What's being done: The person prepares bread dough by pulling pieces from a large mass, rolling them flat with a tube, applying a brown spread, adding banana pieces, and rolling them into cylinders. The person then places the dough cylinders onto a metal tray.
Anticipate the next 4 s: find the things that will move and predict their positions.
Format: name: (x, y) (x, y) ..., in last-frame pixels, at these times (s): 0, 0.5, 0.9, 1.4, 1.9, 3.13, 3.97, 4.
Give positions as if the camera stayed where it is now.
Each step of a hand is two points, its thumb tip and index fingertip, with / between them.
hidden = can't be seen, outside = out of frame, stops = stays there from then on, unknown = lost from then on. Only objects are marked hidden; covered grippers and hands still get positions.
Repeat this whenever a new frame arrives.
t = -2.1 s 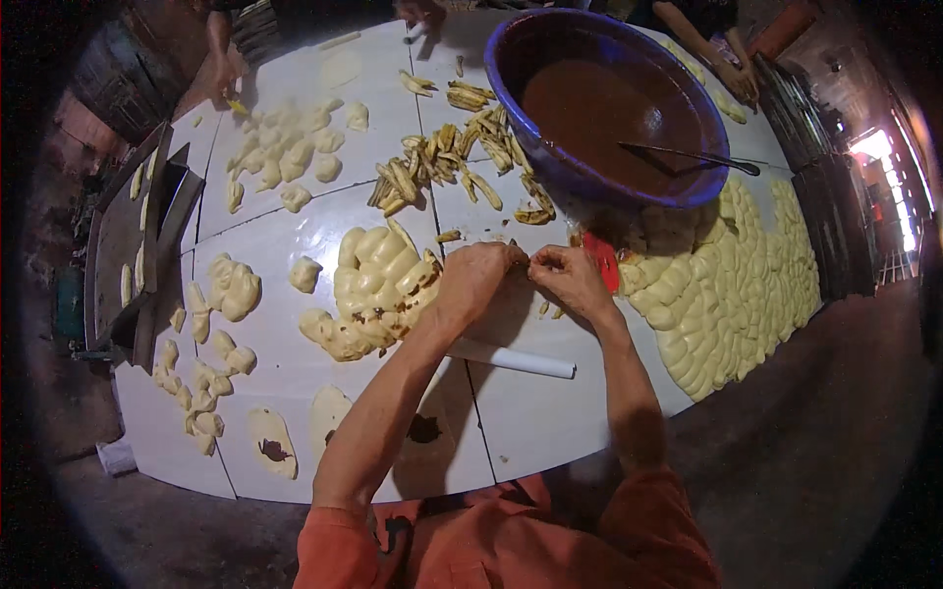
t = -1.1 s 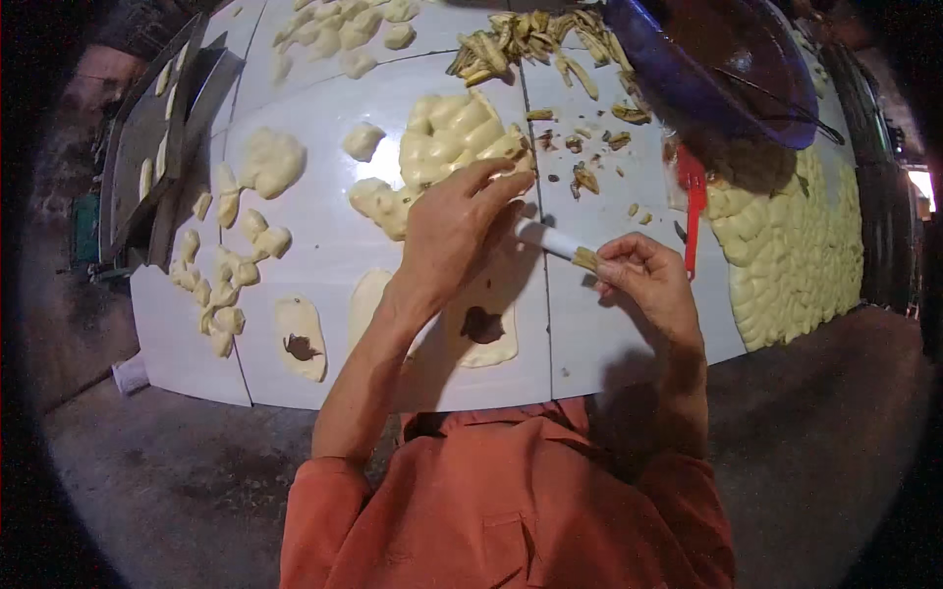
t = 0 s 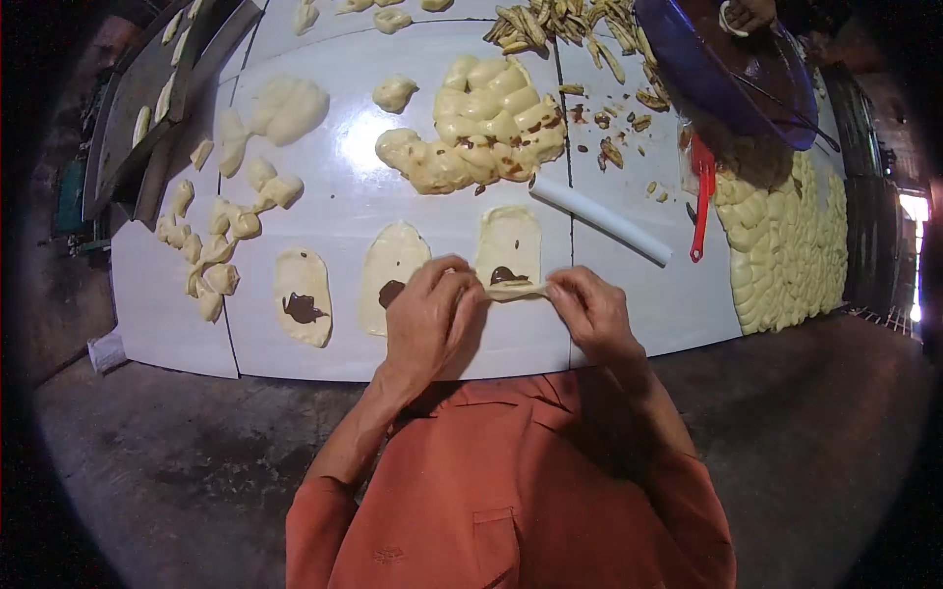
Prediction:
dough piece with brown spread: (510, 259) (509, 259) (510, 251) (509, 248) (510, 247) (507, 226) (509, 208) (507, 209)
left hand: (477, 294)/(475, 284) (486, 300)/(494, 276) (478, 291)/(480, 273) (467, 285)/(480, 257) (503, 298)/(488, 208) (472, 254)/(485, 227) (492, 226)/(493, 200) (493, 223)/(493, 203)
right hand: (546, 289)/(547, 281) (529, 296)/(529, 275) (547, 270)/(545, 253) (554, 267)/(557, 261) (532, 279)/(538, 213) (533, 246)/(530, 215) (536, 230)/(524, 197) (533, 227)/(522, 196)

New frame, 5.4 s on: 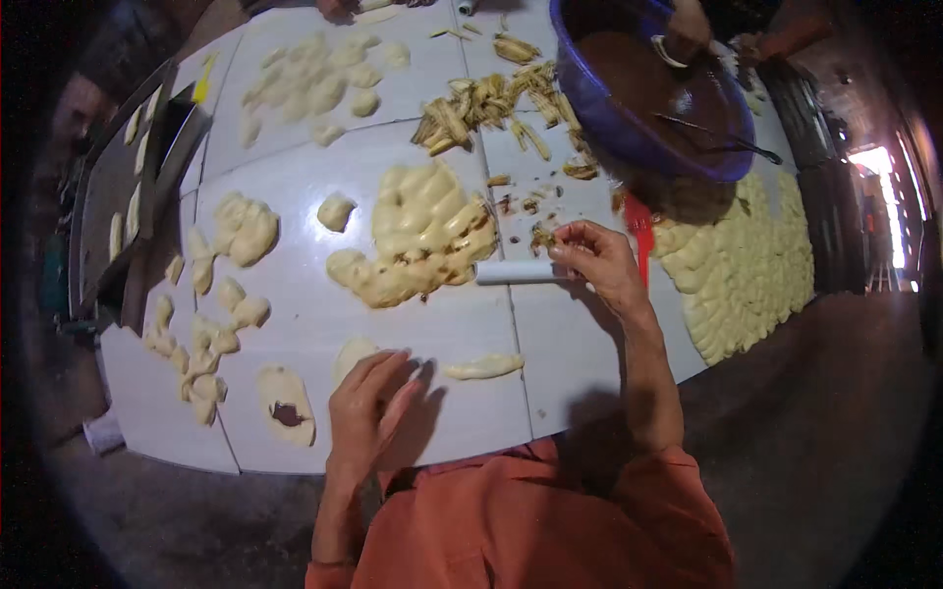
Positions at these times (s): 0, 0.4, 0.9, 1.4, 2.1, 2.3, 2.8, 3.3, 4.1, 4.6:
dough piece with brown spread: (355, 361) (355, 361) (355, 361) (356, 389) (359, 388) (355, 390) (357, 382) (359, 376) (359, 368) (355, 366)
banana piece: (557, 244) (415, 367) (395, 388) (386, 404) (385, 402) (385, 402) hidden hidden hidden hidden
left hand: (417, 378)/(407, 347) (410, 372)/(410, 356) (367, 401)/(364, 392) (369, 402)/(362, 398) (375, 404)/(368, 395) (367, 414)/(360, 402) (356, 405)/(349, 396) (361, 405)/(369, 383) (354, 381)/(351, 369) (345, 377)/(344, 363)
right hand: (555, 247)/(555, 240) (415, 374)/(416, 366) (405, 393)/(409, 376) (399, 409)/(400, 396) (399, 405)/(399, 394) (403, 412)/(398, 395) (416, 394)/(415, 383) (407, 400)/(395, 380) (403, 369)/(409, 356) (404, 375)/(401, 361)

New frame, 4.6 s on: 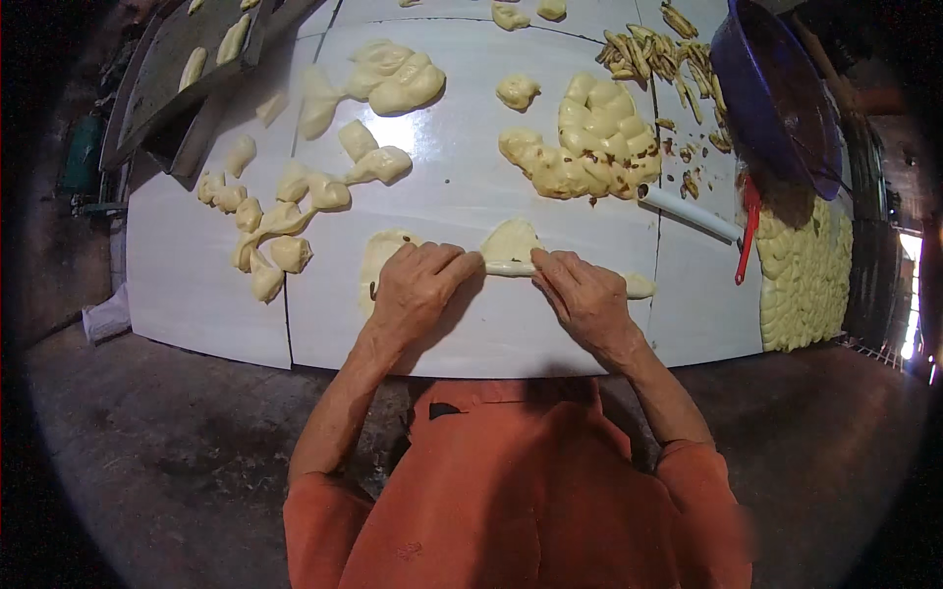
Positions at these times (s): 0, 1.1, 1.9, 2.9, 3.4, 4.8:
dough piece with brown spread: (510, 253) (520, 239) (524, 217) (630, 286) (617, 276) (603, 286)
left hand: (467, 270)/(476, 252) (479, 265)/(491, 243) (496, 221)/(499, 205) (592, 292)/(608, 267) (585, 280)/(592, 261) (559, 290)/(575, 264)
right hand: (536, 279)/(540, 262) (555, 255)/(554, 234) (548, 225)/(547, 197) (641, 296)/(645, 270) (630, 291)/(638, 271) (622, 288)/(624, 258)

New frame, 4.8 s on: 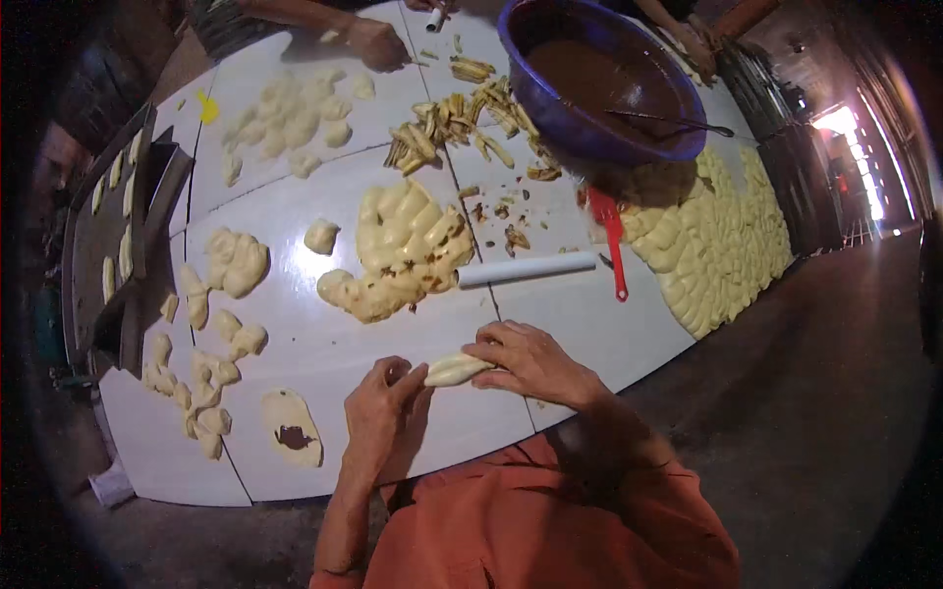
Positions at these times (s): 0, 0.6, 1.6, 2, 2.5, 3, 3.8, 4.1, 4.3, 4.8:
dough piece with brown spread: (292, 428) (292, 428) (292, 428) (292, 428) (292, 428) (292, 428) (290, 419) (287, 416) (289, 415) (282, 410)
banana piece: hidden hidden (506, 164) (531, 169) (494, 252) (303, 439) (305, 435) hidden hidden hidden
left hand: (422, 390)/(425, 365) (382, 414)/(372, 389) (374, 418)/(363, 395) (342, 442)/(329, 422) (309, 466)/(290, 451) (300, 461)/(292, 451) (291, 445)/(285, 437) (281, 437)/(279, 425) (298, 442)/(293, 427) (285, 437)/(278, 423)
right hand: (483, 367)/(472, 339) (504, 146)/(510, 144) (519, 164)/(519, 160) (537, 159)/(536, 166) (488, 245)/(489, 234) (310, 431)/(313, 425) (340, 439)/(337, 429) (334, 429)/(328, 415) (330, 438)/(321, 418) (323, 410)/(327, 401)

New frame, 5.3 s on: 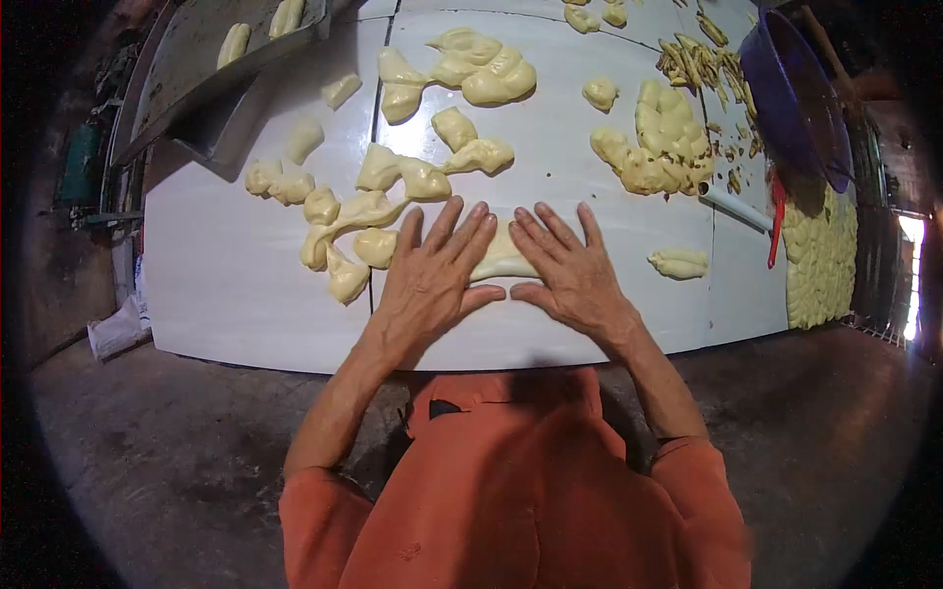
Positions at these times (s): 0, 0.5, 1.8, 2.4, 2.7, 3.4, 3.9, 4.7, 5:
dough piece with brown spread: (502, 255) (504, 246) (499, 229) (676, 317) (674, 309) (687, 310) stops
plain dough piece: (482, 156) (482, 156) (482, 156) (482, 156) (482, 156) (501, 171) (545, 253) (530, 253) (523, 253)
left hand: (499, 288)/(487, 218) (476, 285)/(487, 252) (476, 245)/(480, 217) (654, 325)/(655, 309) (657, 320)/(661, 299) (446, 169)/(462, 122) (547, 270)/(528, 228) (533, 307)/(510, 236) (535, 331)/(525, 263)
right hand: (516, 287)/(520, 224) (527, 281)/(529, 247) (527, 246)/(519, 215) (687, 322)/(689, 302) (690, 316)/(692, 295) (508, 174)/(513, 155) (560, 237)/(538, 234) (519, 313)/(539, 237) (620, 257)/(636, 209)

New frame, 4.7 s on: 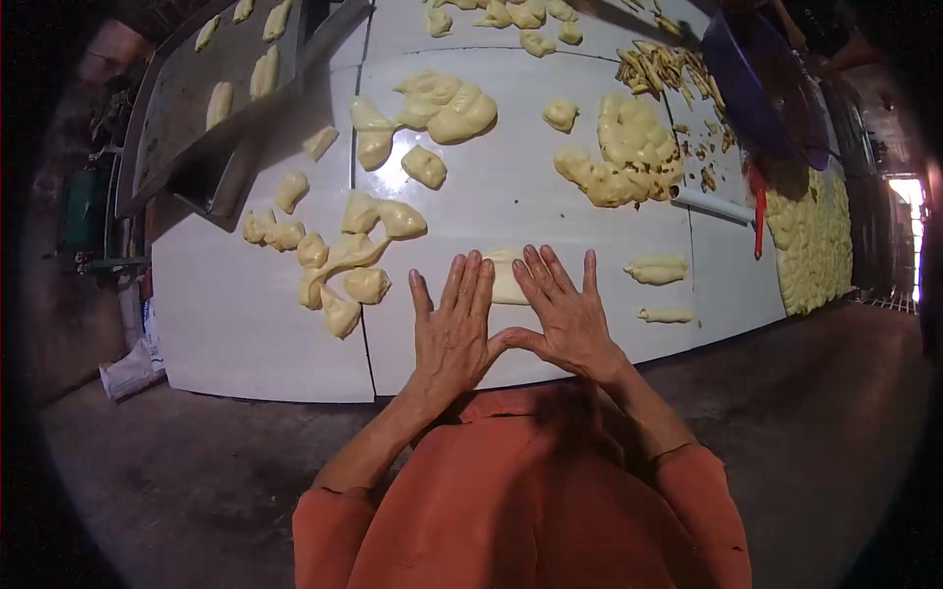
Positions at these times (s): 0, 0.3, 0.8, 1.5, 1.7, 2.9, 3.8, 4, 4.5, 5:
white rolling tube: (715, 205) (715, 205) (692, 213) (506, 230) (501, 213) (509, 261) (574, 205) stops
red spatula: (759, 206) (759, 206) (759, 206) (759, 206) (759, 206) (759, 206) (759, 206) (759, 206) (755, 199) (796, 202)
left hand: (516, 327)/(488, 262) (522, 350)/(504, 286) (501, 352)/(478, 301) (478, 187)/(456, 143) (483, 166)/(464, 116) (482, 238)/(460, 195) (517, 269)/(481, 208) (495, 271)/(456, 214) (449, 283)/(398, 255) (402, 311)/(351, 307)
right hand: (503, 334)/(516, 260) (594, 271)/(605, 223) (707, 238)/(711, 203) (520, 189)/(527, 146) (514, 217)/(511, 169) (523, 229)/(527, 183) (506, 275)/(522, 205) (553, 250)/(565, 205) (751, 223)/(757, 220) (795, 219)/(793, 214)

